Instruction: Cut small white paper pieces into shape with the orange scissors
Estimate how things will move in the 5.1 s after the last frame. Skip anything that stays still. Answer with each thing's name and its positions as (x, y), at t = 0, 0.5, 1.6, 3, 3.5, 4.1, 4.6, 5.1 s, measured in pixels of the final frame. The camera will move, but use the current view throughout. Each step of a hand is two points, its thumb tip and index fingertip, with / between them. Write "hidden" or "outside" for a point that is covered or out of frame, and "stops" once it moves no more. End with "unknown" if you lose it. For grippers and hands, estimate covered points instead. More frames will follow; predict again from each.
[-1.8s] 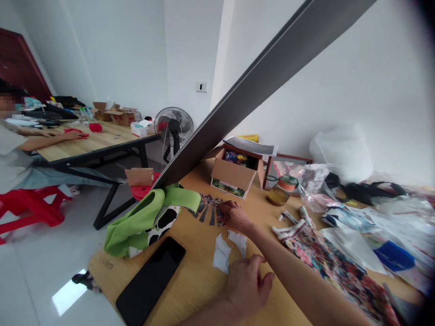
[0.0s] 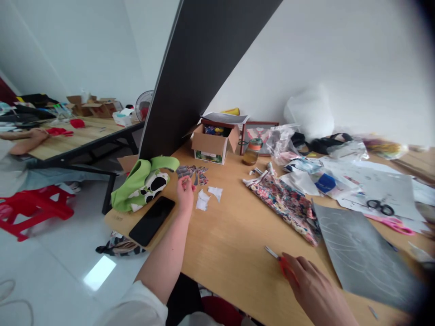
orange-handled scissors: (283, 263) (262, 211) (260, 210) (258, 210) (257, 211) (259, 211) (271, 206) (267, 209)
larger white paper piece: (203, 200) (203, 200) (203, 200) (203, 200) (204, 203) (216, 198) (244, 193) (251, 201)
left hand: (190, 177)/(189, 178) (197, 182)/(193, 180) (187, 178)/(190, 185) (201, 192)/(200, 190) (200, 193)/(201, 193) (207, 189)/(204, 189) (230, 189)/(231, 186) (242, 199)/(240, 193)
right hand: (289, 269)/(280, 261) (266, 211)/(261, 207) (267, 214)/(257, 203) (264, 213)/(255, 205) (263, 214)/(256, 206) (268, 213)/(258, 205) (275, 204)/(265, 201) (268, 206)/(268, 203)

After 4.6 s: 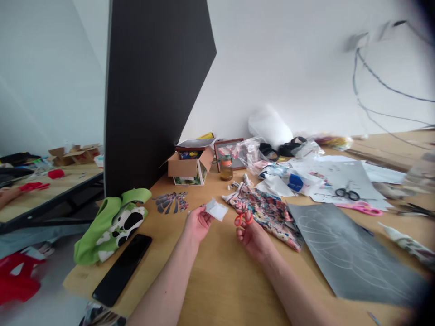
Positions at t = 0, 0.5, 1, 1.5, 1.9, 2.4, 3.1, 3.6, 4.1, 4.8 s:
orange-handled scissors: (243, 217) (241, 221) (244, 225) (242, 224) (243, 223) (238, 225) (243, 221) (234, 226) (245, 220) (239, 222)
larger white paper piece: (217, 210) (225, 218) (230, 223) (229, 226) (226, 225) (218, 215) (230, 224) (228, 238) (223, 217) (215, 213)
left hand: (205, 209)/(204, 205) (218, 217)/(216, 210) (220, 215)/(222, 214) (227, 222)/(222, 220) (226, 222)/(221, 219) (216, 214)/(211, 212) (228, 222)/(223, 219) (230, 230)/(225, 227) (219, 220)/(214, 216) (217, 220)/(215, 213)
right hand: (245, 214)/(239, 213) (239, 218)/(243, 214) (238, 221)/(244, 214) (236, 221)/(241, 214) (236, 220)/(244, 212) (233, 220)/(238, 221) (237, 219)/(247, 213) (231, 228)/(234, 214) (240, 213)/(245, 213) (234, 218)/(238, 219)

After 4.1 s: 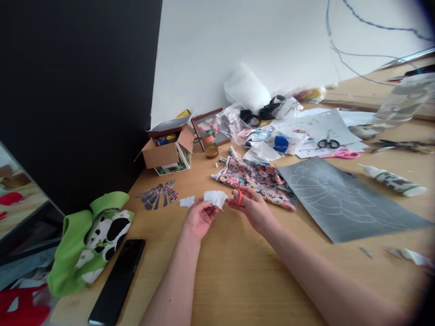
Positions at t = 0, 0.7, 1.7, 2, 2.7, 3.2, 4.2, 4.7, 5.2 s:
orange-handled scissors: (238, 197) (232, 200) (223, 220) (221, 218) stops
larger white paper piece: (215, 198) (206, 197) (205, 195) (200, 198) (208, 201) stops
left hand: (211, 203)/(205, 201) (209, 204)/(206, 197) (206, 199)/(204, 195) (203, 197)/(199, 196) (212, 203)/(209, 198) stops
right hand: (232, 191)/(237, 189) (227, 198)/(231, 196) (214, 225)/(224, 225) (213, 221)/(223, 225) (215, 215)/(222, 225) stops

